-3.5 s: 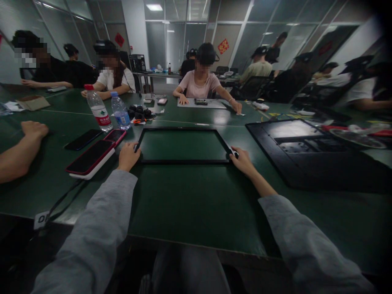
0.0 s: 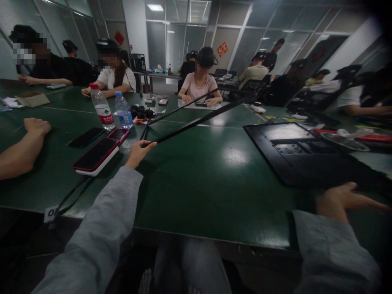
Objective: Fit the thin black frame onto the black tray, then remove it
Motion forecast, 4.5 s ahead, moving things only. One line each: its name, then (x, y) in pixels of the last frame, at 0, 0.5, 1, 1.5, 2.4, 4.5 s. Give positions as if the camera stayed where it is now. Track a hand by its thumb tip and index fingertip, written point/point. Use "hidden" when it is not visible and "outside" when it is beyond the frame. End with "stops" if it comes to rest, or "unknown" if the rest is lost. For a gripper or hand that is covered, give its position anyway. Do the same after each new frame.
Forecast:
thin black frame: (195, 112) (190, 100) (193, 99) (198, 116) (193, 139) (190, 140)
left hand: (157, 143)/(152, 145) (155, 138)/(150, 143) (152, 139)/(148, 141) (156, 147)/(150, 144) (158, 155)/(152, 152) (145, 144)/(142, 143)

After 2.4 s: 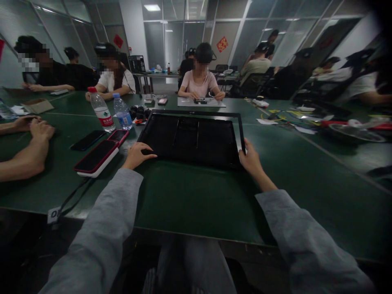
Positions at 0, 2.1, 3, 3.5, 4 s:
thin black frame: (192, 137) (190, 139) (190, 141) (189, 145) (195, 150)
black plastic tray: (190, 142) (190, 142) (190, 142) (189, 146) (195, 150)
left hand: (157, 155)/(151, 152) (145, 144)/(142, 144) (145, 143)/(142, 139) unknown
right hand: (237, 149)/(241, 138) (239, 149)/(241, 144) (239, 149)/(240, 144) (240, 148)/(242, 148) (239, 147)/(239, 141)

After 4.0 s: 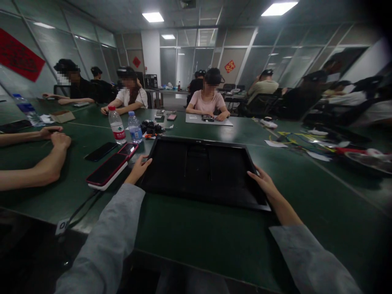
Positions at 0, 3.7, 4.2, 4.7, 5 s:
thin black frame: (201, 169) hidden (211, 150) (196, 156) (194, 159)
black plastic tray: (201, 170) (311, 167) stops
left hand: (153, 157)/(150, 158) (144, 154)/(144, 155) (150, 154)/(145, 151) unknown

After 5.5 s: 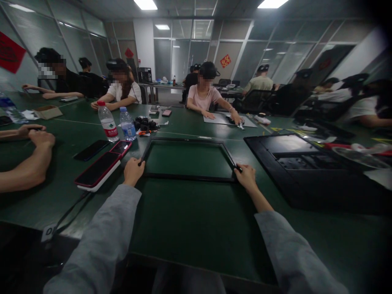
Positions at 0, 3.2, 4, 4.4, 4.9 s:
thin black frame: (189, 158) (199, 142) (191, 154) stops
black plastic tray: (309, 167) (242, 161) (188, 161) stops
left hand: (144, 161)/(144, 161) (157, 164)/(151, 162) (158, 173)/(152, 168) (159, 179)/(153, 175) (142, 161)/(138, 156)
right hand: (235, 169)/(235, 165) (259, 172)/(273, 165) unknown

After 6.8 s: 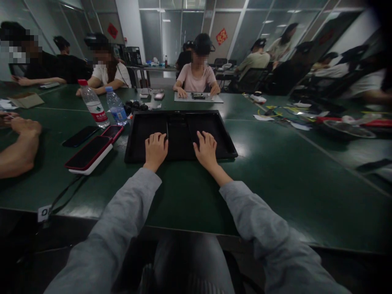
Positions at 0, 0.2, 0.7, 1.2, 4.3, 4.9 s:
thin black frame: (179, 135) (179, 135) (177, 135) (181, 142) hidden (183, 121)
black plastic tray: (179, 136) (179, 136) (176, 135) (180, 142) (308, 142) (308, 142)
left hand: (166, 141)/(166, 135) (167, 143)/(165, 137) (134, 140)/(133, 139) (132, 141)/(130, 142) (128, 133)/(131, 143) (133, 132)/(129, 136)
right hand: (197, 143)/(197, 130) (195, 144)/(193, 132) (227, 140)/(230, 135) unknown

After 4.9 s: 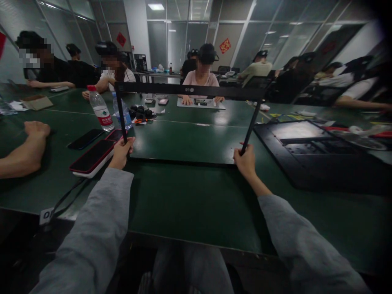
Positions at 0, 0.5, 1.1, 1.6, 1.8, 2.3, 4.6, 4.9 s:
thin black frame: (187, 127) (184, 144) (184, 148) (183, 149) (183, 148) (182, 147) (191, 122) (191, 125)
black plastic tray: (318, 154) (318, 154) (318, 154) (318, 154) (318, 154) (318, 154) (199, 136) (185, 140)
left hand: (137, 136)/(133, 140) (138, 148)/(136, 148) (139, 149)/(137, 149) (139, 149)/(138, 150) (139, 149)/(138, 150) (140, 150)/(138, 149) (153, 148)/(148, 145) (154, 149)/(149, 146)
right hand: (235, 148)/(242, 142) (231, 152)/(233, 150) (232, 155)/(231, 153) (232, 154)/(230, 149) (232, 155)/(230, 148) (231, 157)/(226, 150) (231, 154)/(240, 143) unknown

